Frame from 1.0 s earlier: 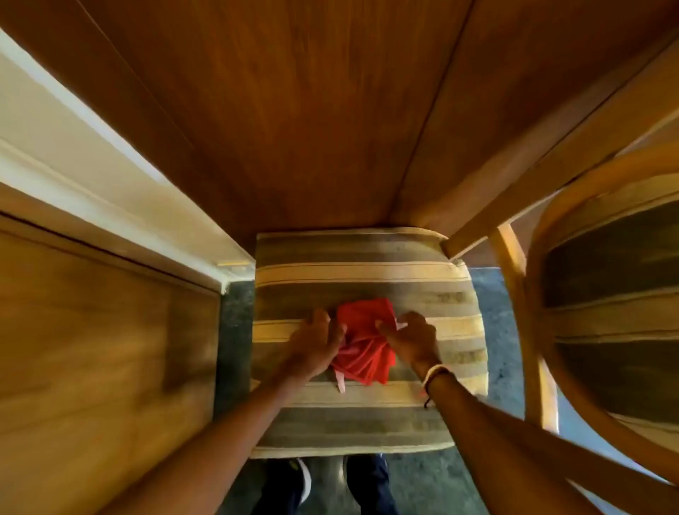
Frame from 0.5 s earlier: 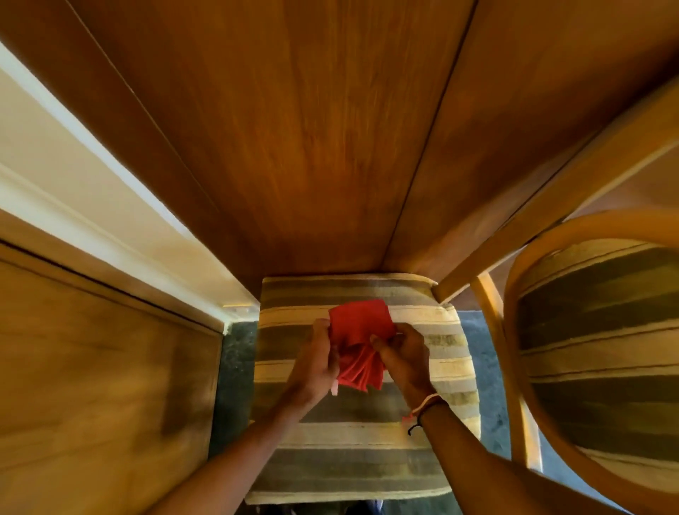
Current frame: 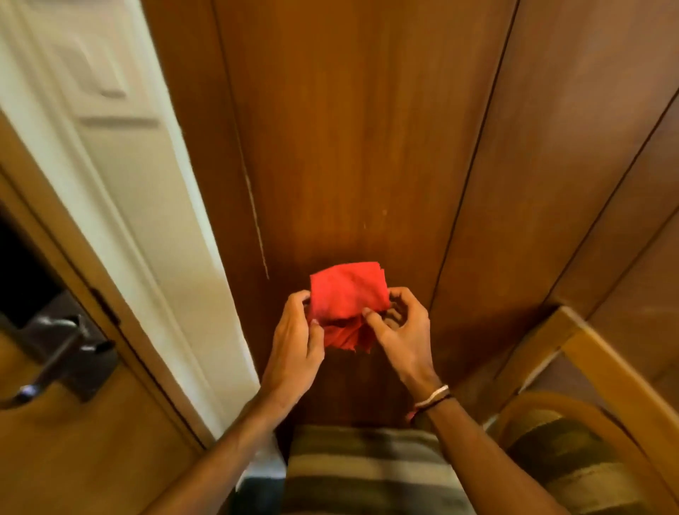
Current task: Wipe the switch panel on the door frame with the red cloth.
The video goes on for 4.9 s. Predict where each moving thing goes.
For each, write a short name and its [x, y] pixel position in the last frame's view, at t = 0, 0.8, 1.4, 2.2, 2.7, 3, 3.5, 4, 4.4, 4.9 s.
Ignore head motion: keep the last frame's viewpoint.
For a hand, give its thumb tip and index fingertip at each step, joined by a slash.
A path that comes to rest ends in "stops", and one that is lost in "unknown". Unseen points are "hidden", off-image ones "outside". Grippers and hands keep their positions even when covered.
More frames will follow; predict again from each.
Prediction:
red cloth: [348, 303] outside outside outside outside outside outside outside [78, 3] outside
left hand: [315, 317]/[316, 295] outside [119, 14]/outside [100, 2]/outside [102, 7]/outside outside [107, 5]/outside [110, 9]/outside [116, 40]/outside [105, 20]/outside
right hand: [366, 315]/[375, 301] [62, 26]/outside outside outside outside outside outside outside stops

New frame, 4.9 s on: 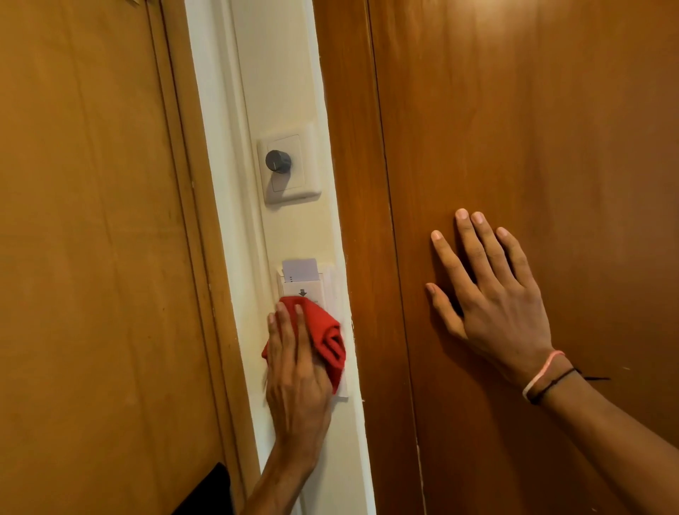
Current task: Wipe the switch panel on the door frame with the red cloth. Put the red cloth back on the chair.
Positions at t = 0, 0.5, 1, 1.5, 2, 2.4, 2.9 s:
red cloth: [317, 339] [328, 352] [308, 344] [426, 372] outside outside outside
left hand: [335, 348]/[295, 314] [309, 331]/[301, 307] [288, 315]/[278, 304] [406, 335]/[395, 299] [560, 455]/[545, 417] outside outside
right hand: [435, 282]/[448, 227] [434, 284]/[446, 228] [453, 315]/[453, 254] [451, 341]/[446, 314] [598, 453]/[620, 488] outside outside

